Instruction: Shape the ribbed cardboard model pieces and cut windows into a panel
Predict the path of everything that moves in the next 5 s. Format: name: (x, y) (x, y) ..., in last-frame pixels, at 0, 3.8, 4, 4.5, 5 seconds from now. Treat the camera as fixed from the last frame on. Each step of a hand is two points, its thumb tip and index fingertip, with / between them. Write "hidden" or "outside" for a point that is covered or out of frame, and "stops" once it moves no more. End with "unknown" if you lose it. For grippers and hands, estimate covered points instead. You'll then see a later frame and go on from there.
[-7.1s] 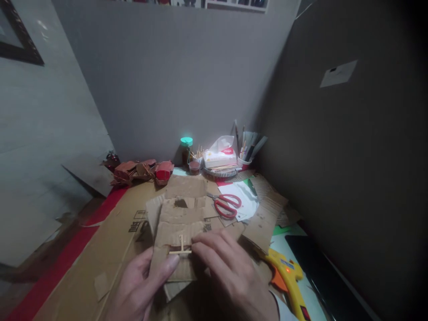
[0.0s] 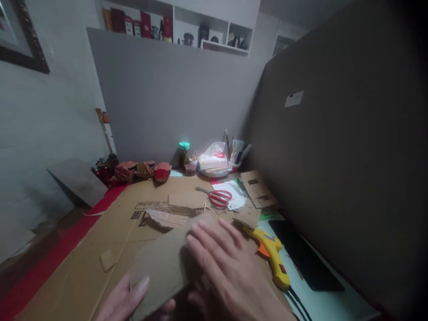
ribbed cardboard sheet: (171, 263) (162, 299) (166, 287) (180, 294) (160, 292)
right hand: (199, 269)/(191, 236) outside outside unknown

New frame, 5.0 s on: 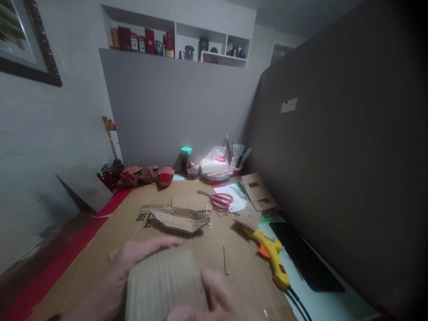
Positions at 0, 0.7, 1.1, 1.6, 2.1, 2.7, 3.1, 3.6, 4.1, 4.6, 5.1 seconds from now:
ribbed cardboard sheet: (166, 284) (180, 208) (180, 211) (179, 210) (177, 211) (178, 212) (176, 214) (176, 214) (179, 214) (174, 215) (175, 214)
left hand: (162, 256)/(176, 242) (185, 199)/(183, 198) (186, 203)/(185, 202) (184, 206)/(184, 205) (184, 207)/(184, 205) (182, 210)/(181, 207) (185, 212)/(184, 208) (185, 209)/(182, 209) (180, 209)/(177, 211) (175, 207)/(174, 207) (171, 225)/(168, 227)

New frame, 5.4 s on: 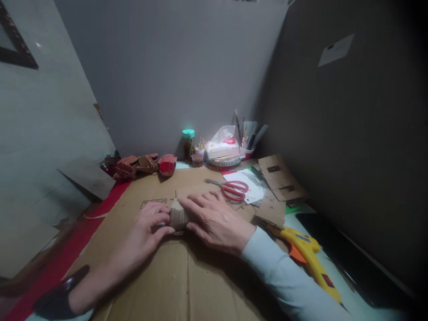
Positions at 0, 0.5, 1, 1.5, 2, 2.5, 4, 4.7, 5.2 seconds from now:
ribbed cardboard sheet: (179, 216) (178, 216) (183, 212) (190, 213) (191, 212) (189, 209) (193, 240) (187, 254) (192, 246)
left hand: (174, 226)/(173, 228) (170, 224)/(171, 230) (176, 217)/(184, 195) (180, 221)/(186, 202) (181, 222)/(186, 200) (178, 219)/(178, 193) (203, 213)/(207, 211) (196, 209)/(195, 217) (195, 215)/(194, 211)
right hand: (190, 225)/(179, 202) (194, 226)/(184, 212) (187, 229)/(185, 191) (196, 225)/(196, 197) (196, 223)/(199, 194) (204, 209)/(202, 192) (203, 213)/(191, 213) (203, 224)/(186, 208) (196, 218)/(190, 214)

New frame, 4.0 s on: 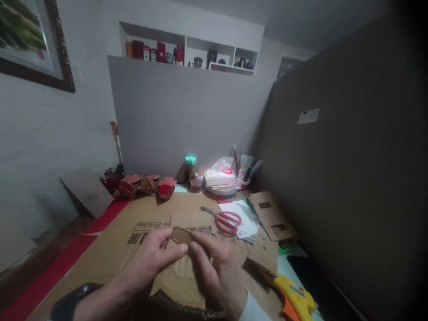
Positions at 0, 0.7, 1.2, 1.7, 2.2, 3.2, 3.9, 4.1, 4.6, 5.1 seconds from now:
ribbed cardboard sheet: (181, 272) (173, 286) (178, 279) (176, 278) (177, 274) (186, 241) (178, 243) (189, 240) (188, 243) (194, 233)
left hand: (193, 244)/(197, 242) (187, 240)/(185, 248) (186, 246)/(185, 241) (184, 240)/(183, 236) (180, 233)/(187, 243) (187, 244)/(179, 228) (191, 238)/(189, 229) (190, 240)/(186, 227) (195, 243)/(184, 232) (195, 240)/(181, 213)
right hand: (193, 244)/(182, 243) (192, 256)/(178, 237) (186, 249)/(181, 244) (190, 244)/(186, 240) (195, 250)/(184, 239) (198, 243)/(195, 231) (192, 255)/(185, 256) (191, 250)/(196, 225) (194, 248)/(189, 230) (210, 228)/(199, 217)

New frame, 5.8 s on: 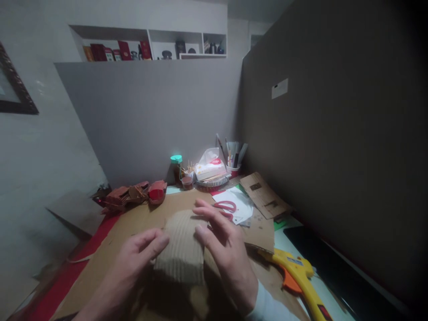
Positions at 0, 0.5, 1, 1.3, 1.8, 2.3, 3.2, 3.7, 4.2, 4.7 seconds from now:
ribbed cardboard sheet: (183, 248) (175, 254) (180, 271) (181, 271) (181, 257) (173, 232) (168, 240) (170, 231) (170, 239) (170, 246)
left hand: (173, 233)/(169, 252) (172, 238)/(180, 227) (184, 265)/(192, 241) (189, 267)/(195, 245) (187, 268)/(188, 253) (174, 235)/(179, 227) (166, 220)/(177, 224) (166, 247)/(169, 239) (163, 258)/(161, 259) (157, 264)/(170, 245)
right hand: (199, 225)/(193, 213) (207, 240)/(183, 223) (188, 253)/(176, 230) (188, 254)/(170, 240) (197, 234)/(186, 227) (186, 236)/(190, 244) (192, 225)/(186, 214) (183, 219)/(185, 218) (184, 229)/(187, 226) (187, 229)/(185, 233)

